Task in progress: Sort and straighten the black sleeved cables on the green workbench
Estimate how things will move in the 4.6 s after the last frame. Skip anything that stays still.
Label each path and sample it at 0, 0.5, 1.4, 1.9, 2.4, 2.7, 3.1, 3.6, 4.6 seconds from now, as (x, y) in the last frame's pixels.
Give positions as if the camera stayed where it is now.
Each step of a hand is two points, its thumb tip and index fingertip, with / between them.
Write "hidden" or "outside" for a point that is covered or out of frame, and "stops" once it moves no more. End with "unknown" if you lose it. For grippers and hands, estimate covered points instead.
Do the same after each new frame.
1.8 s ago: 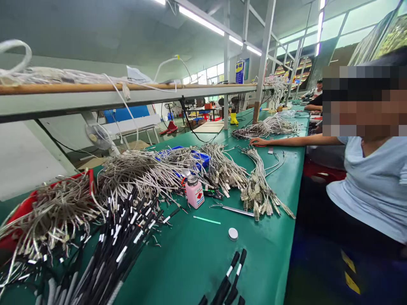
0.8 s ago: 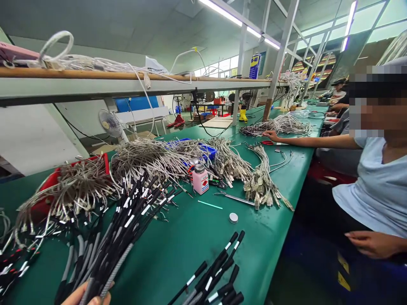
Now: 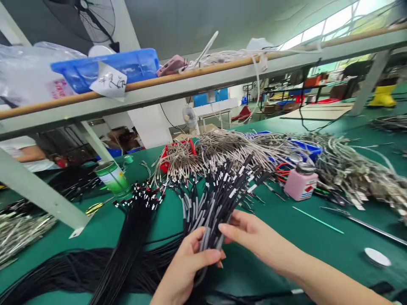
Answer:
bunch of black cables with grey sleeves: (213, 225) (212, 224) (212, 222) (212, 224) (211, 228) (206, 227) (212, 236) (215, 239) (227, 240)
left hand: (224, 250)/(221, 241) (219, 233)/(219, 233) (216, 236)/(213, 230) (220, 237)/(218, 230) (213, 232)/(212, 231) (206, 229)/(203, 228) (211, 232)/(208, 230) (209, 230)/(208, 228) (230, 251)/(228, 247)
right hand: (220, 229)/(213, 228) (231, 212)/(228, 209) (234, 213)/(232, 214) (231, 216)/(229, 218) (226, 223)/(225, 225) (229, 217)/(235, 227) (232, 237)/(223, 219) (232, 233)/(224, 221) (229, 220)/(226, 214)

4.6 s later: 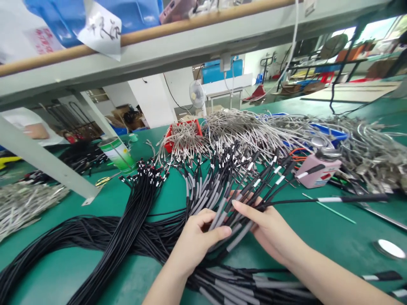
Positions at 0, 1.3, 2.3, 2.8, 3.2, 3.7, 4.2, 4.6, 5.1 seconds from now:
bunch of black cables with grey sleeves: (230, 219) (228, 221) (235, 228) (230, 221) (221, 229) (218, 205) (216, 201) stops
left hand: (233, 229)/(231, 225) (225, 214)/(220, 215) (227, 220)/(224, 216) (192, 211)/(197, 214) (192, 232)/(192, 233) (194, 230)/(191, 222) (196, 226)/(194, 222) (196, 225)/(194, 221) (199, 229)/(196, 221)
right hand: (235, 200)/(231, 194) (242, 197)/(239, 196) (238, 204)/(233, 191) (241, 191)/(241, 197) unknown

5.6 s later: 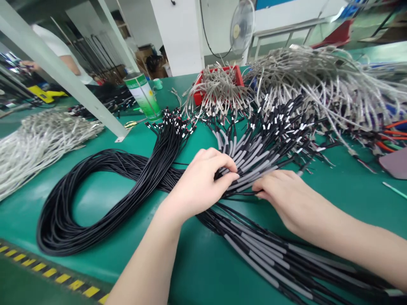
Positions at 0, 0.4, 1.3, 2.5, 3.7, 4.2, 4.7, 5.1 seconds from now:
left hand: (236, 176)/(236, 175) (229, 194)/(237, 194) (228, 197)/(234, 197) (235, 195)/(233, 198) (233, 202)/(231, 202) (234, 197)/(230, 198) (235, 195)/(233, 197) (233, 194)/(235, 196)
right hand: (262, 192)/(253, 196) (258, 188)/(252, 191) (260, 194)/(256, 189) (255, 192)/(256, 187) (261, 199)/(277, 220) (261, 195)/(270, 197) (260, 194)/(268, 187) (256, 189)/(264, 184)

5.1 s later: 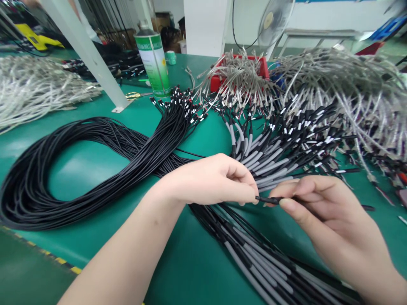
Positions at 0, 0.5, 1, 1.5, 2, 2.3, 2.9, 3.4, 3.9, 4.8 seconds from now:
single black cable with white label: (272, 201) (273, 202) (273, 205) (275, 205) (277, 203) (274, 203) (274, 204) (274, 204) (278, 201) (283, 207)
left hand: (255, 201)/(254, 204) (254, 194)/(256, 204) (258, 201)/(251, 205) (255, 210)/(253, 207) (258, 208)/(253, 206) (255, 208)/(253, 206) (255, 210)/(254, 206) (260, 198)/(255, 207) (256, 197)/(260, 208) (253, 174)/(252, 188)
right hand: (281, 199)/(294, 196) (285, 198)/(294, 196) (286, 208)/(308, 203) (288, 207)/(307, 203) (287, 208)/(311, 205) (285, 206)/(304, 207) (284, 206)/(306, 202) (287, 208)/(304, 198) (291, 203)/(305, 192) (295, 211)/(305, 197)

